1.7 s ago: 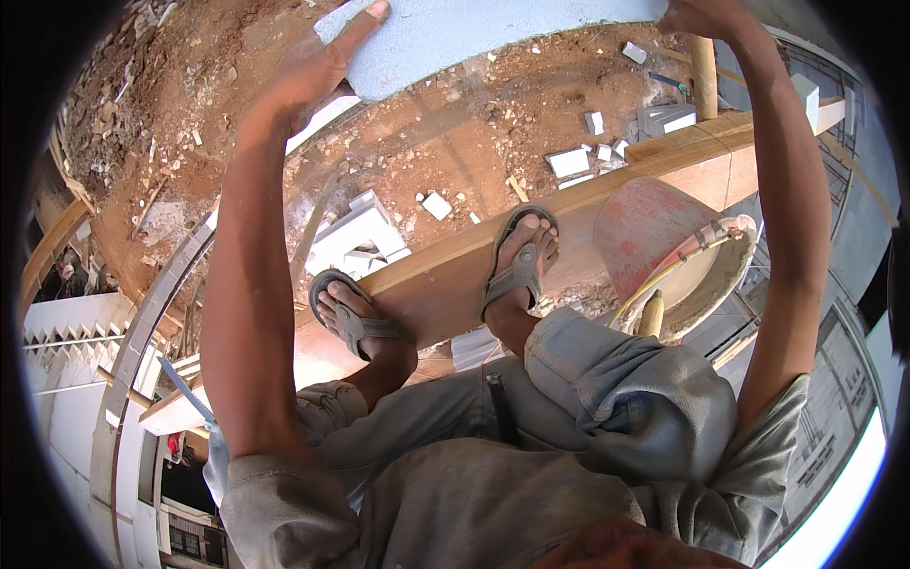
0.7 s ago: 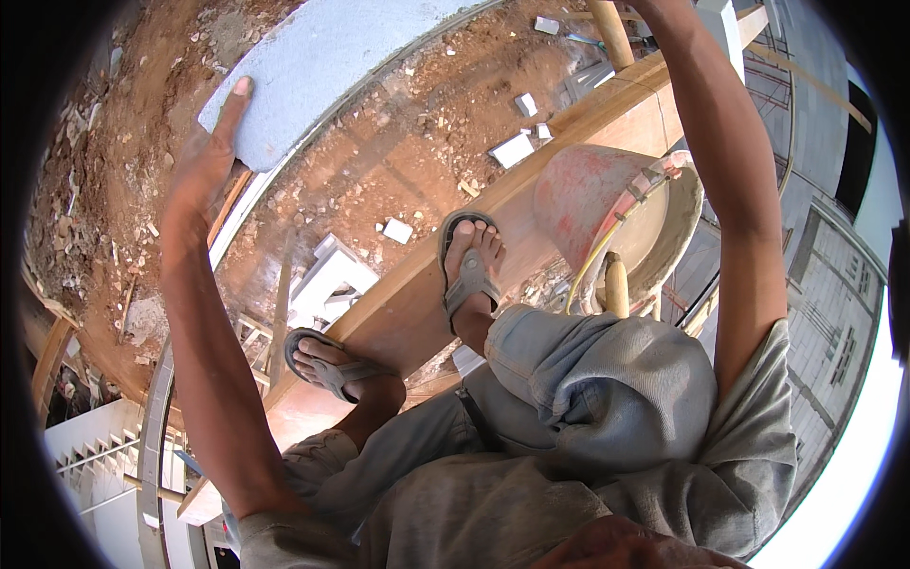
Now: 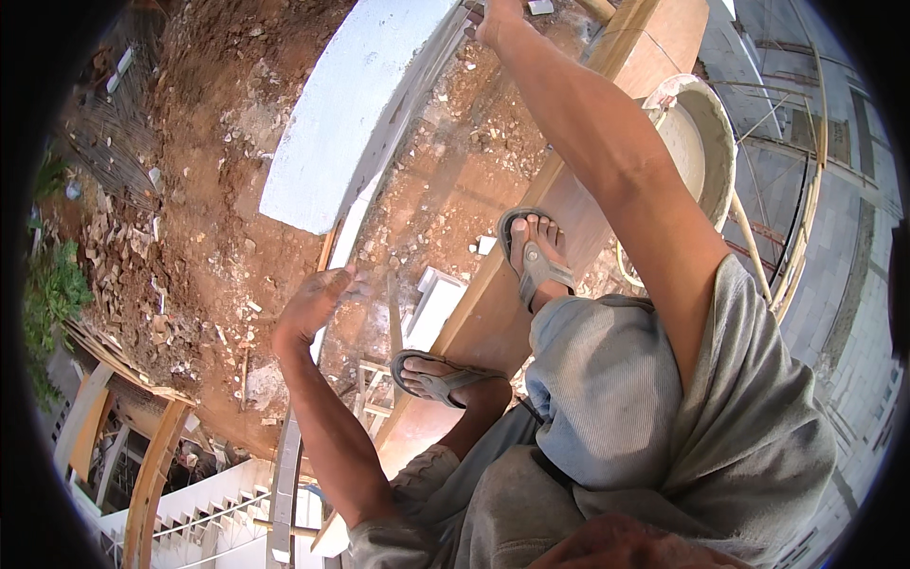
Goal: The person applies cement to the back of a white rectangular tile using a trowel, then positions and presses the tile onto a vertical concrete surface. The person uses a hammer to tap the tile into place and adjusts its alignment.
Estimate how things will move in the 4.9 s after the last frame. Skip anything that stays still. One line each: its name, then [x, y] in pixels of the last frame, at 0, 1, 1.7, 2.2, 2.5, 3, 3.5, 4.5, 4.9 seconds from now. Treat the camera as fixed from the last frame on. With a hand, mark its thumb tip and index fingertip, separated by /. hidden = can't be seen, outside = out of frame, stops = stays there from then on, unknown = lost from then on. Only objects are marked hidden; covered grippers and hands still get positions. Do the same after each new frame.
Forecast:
white rectangular block: [353, 107] [353, 107] [353, 107] [353, 107] [352, 109] [343, 117] [345, 97] [356, 93] [342, 129]
left hand: [350, 265]/[357, 281] [370, 288]/[364, 290] [367, 261]/[336, 261] [279, 209]/[254, 217] [272, 152]/[260, 176] [277, 151]/[271, 176] [273, 158]/[268, 182] [275, 157]/[270, 183] [278, 151]/[271, 175]
right hand: outside [450, 17]/[433, 21] [493, 6]/[503, 12] [466, 56]/[464, 62] [437, 79]/[417, 94] [424, 94]/[408, 110] [410, 88]/[390, 100] [497, 46]/[486, 69] [471, 70]/[464, 91]

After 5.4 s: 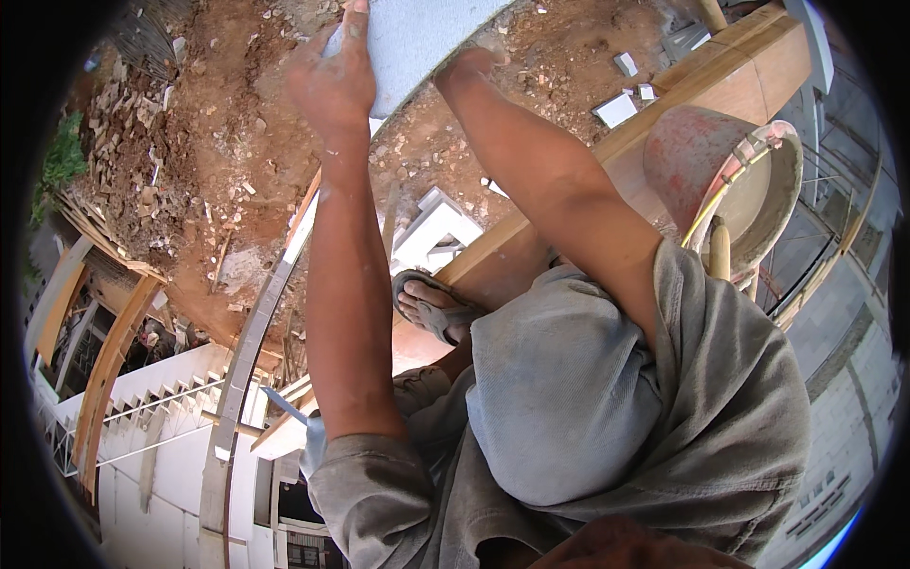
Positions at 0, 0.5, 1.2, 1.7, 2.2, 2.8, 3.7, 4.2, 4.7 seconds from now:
white rectangular block: [419, 31] [430, 29] [437, 18] [437, 18] [437, 18] [437, 18] [437, 18] [476, 22] [450, 35]
claw hammer with yellow handle: hidden hidden hidden hidden [347, 430] [367, 403] [338, 271] [438, 229] [402, 151]
left hand: [370, 5]/[333, 34] [368, 6]/[332, 30] [317, 112]/[336, 142] [345, 123]/[327, 131] [286, 130]/[277, 134] [375, 374]/[396, 374] [340, 364]/[329, 336] [426, 37]/outside [427, 61]/outside
right hand: [486, 33]/[481, 53] [522, 31]/[523, 50] [558, 42]/[562, 57] [579, 52]/[578, 64] [522, 15]/[527, 22] [477, 91]/[480, 73] [313, 308]/[322, 300] [439, 234]/[443, 210] [382, 161]/[398, 142]

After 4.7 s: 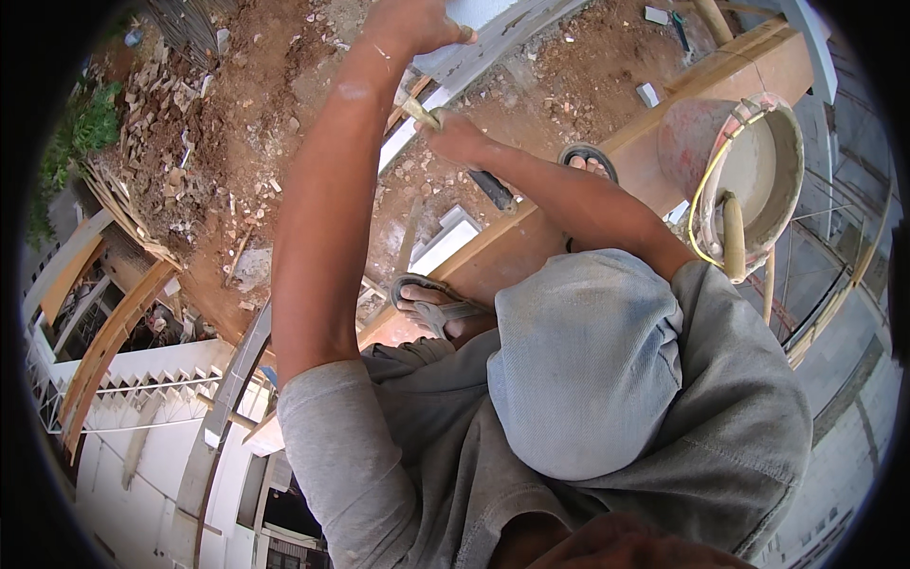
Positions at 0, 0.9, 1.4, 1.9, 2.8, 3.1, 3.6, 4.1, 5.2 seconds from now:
white rectangular block: [483, 26] [490, 11] [472, 6] [472, 6] outside outside outside outside outside
claw hammer with yellow handle: [434, 125] [434, 130] [513, 186] [515, 179] outside outside outside outside outside
left hand: [463, 41]/outside [464, 37]/outside [416, 107]/[380, 81] [403, 117]/[389, 105] [543, 17]/outside outside outside outside outside/[466, 3]
right hand: [414, 140]/[429, 129] [419, 143]/[435, 140] [511, 207]/[519, 192] [510, 199]/[528, 189] outside outside outside outside outside

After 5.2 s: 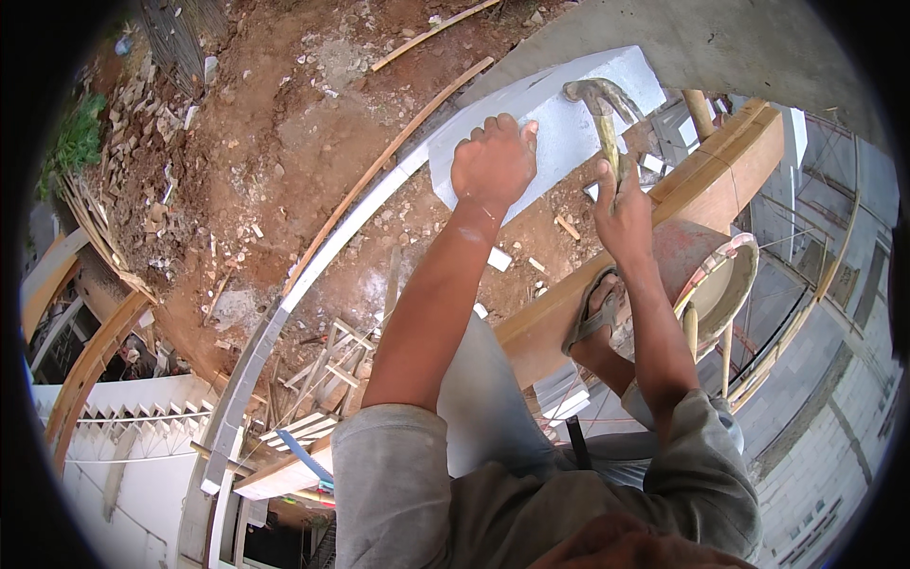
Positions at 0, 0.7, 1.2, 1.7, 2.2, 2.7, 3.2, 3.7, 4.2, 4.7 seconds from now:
white rectangular block: [547, 125] [540, 137] [548, 133] [555, 129] [555, 129] [568, 128] [562, 124] [562, 127] [572, 121] [545, 147]
claw hammer with yellow handle: [609, 145] [617, 140] [622, 124] [625, 133] [584, 169] [569, 192] [593, 168] [587, 185] [568, 200] [537, 224]
left hand: [532, 131]/[505, 137] [537, 114]/[505, 94] [542, 115]/[517, 109] [521, 110]/[501, 119] [507, 111]/[481, 120] [497, 109]/[469, 114] stops
right hand: [602, 167]/[619, 155] [598, 149]/[617, 145] [612, 138]/[628, 140] [614, 144]/[626, 146] [576, 188]/[585, 184] [586, 181]/[568, 185] [609, 159]/[587, 161] [601, 177]/[583, 177] [576, 193]/[555, 193] [548, 215]/[528, 220]

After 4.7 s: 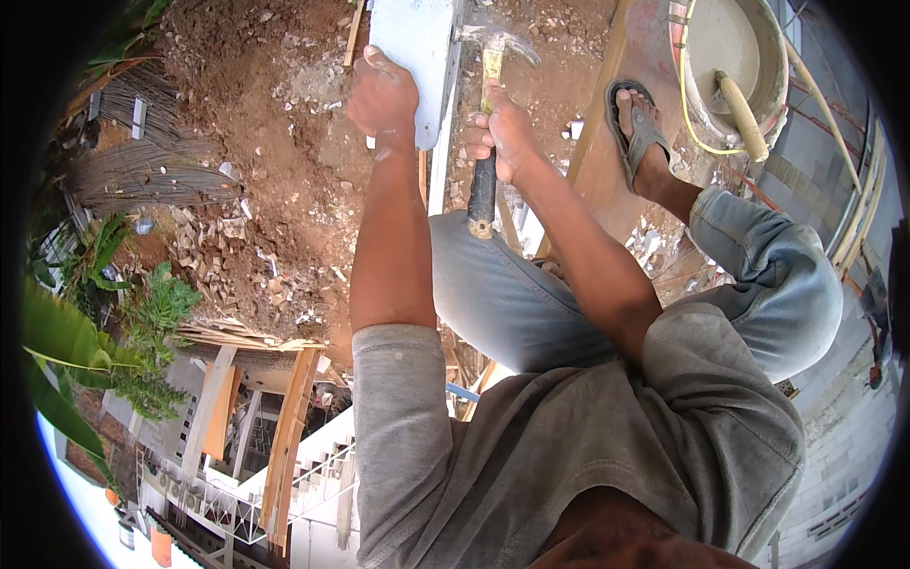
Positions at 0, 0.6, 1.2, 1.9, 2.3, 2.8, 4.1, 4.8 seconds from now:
white rectangular block: [415, 46] [417, 42] [423, 48] [454, 47] [454, 47] [450, 21] [423, 118] [423, 118]
claw hammer with yellow handle: [489, 97] [447, 19] [688, 133] [881, 298] [892, 296] hidden [873, 352] hidden
thin guide string: hidden hidden hidden [446, 243] [446, 243] hidden [443, 313] [451, 412]
left hand: [373, 51]/[374, 69] [376, 50]/[377, 67] [365, 48]/[363, 64] [354, 235]/[347, 226] [360, 197]/[355, 204] outside [429, 206]/[403, 203] [448, 178]/[472, 170]
right hand: [490, 83]/[480, 99] [451, 38]/[473, 28] [570, 3]/[585, 15] [889, 325]/[891, 245] unknown

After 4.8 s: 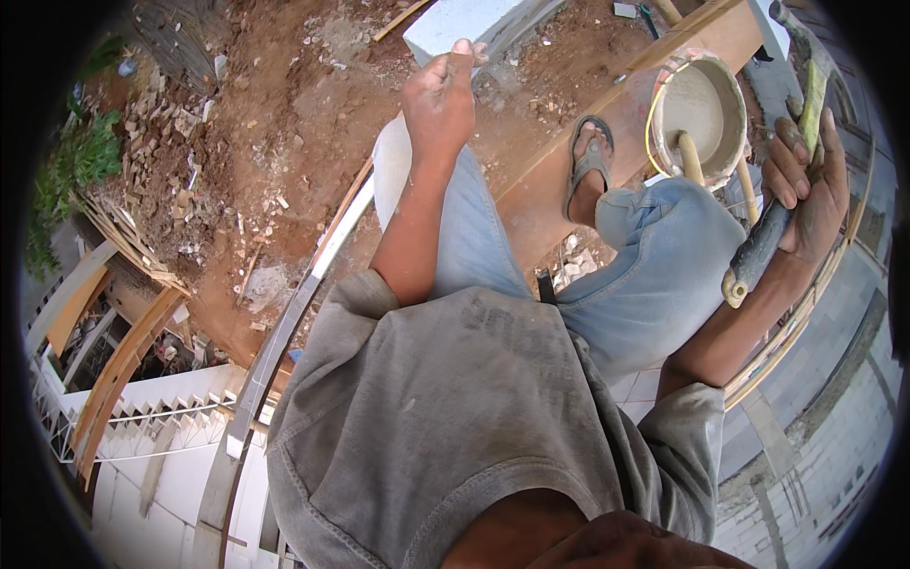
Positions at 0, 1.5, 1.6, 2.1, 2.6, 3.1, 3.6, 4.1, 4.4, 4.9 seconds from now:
claw hammer with yellow handle: [806, 135] [597, 169] [585, 136] [531, 31] [515, 42] [516, 41] [507, 42] [508, 43] [509, 42] [631, 166]
thin guide string: [341, 235] hidden hidden [386, 146] [386, 159] [387, 152] [387, 153] [389, 149] [393, 146] hidden
left hand: [467, 52]/[475, 75] [492, 156]/[489, 168] [478, 154]/[468, 164] [459, 78]/[436, 81] [456, 83]/[432, 90] [451, 83]/[429, 80] [454, 85]/[431, 86] [453, 81]/[434, 84] [451, 78]/[433, 81] [433, 117]/[434, 117]
right hand: [822, 123]/[795, 104] [593, 173]/[600, 172] [587, 141]/[591, 135] [527, 43]/[528, 20] [522, 60]/[522, 34] [517, 59]/[508, 32] [507, 59]/[499, 32] [509, 59]/[502, 32] [508, 57]/[504, 33] [631, 188]/[634, 173]

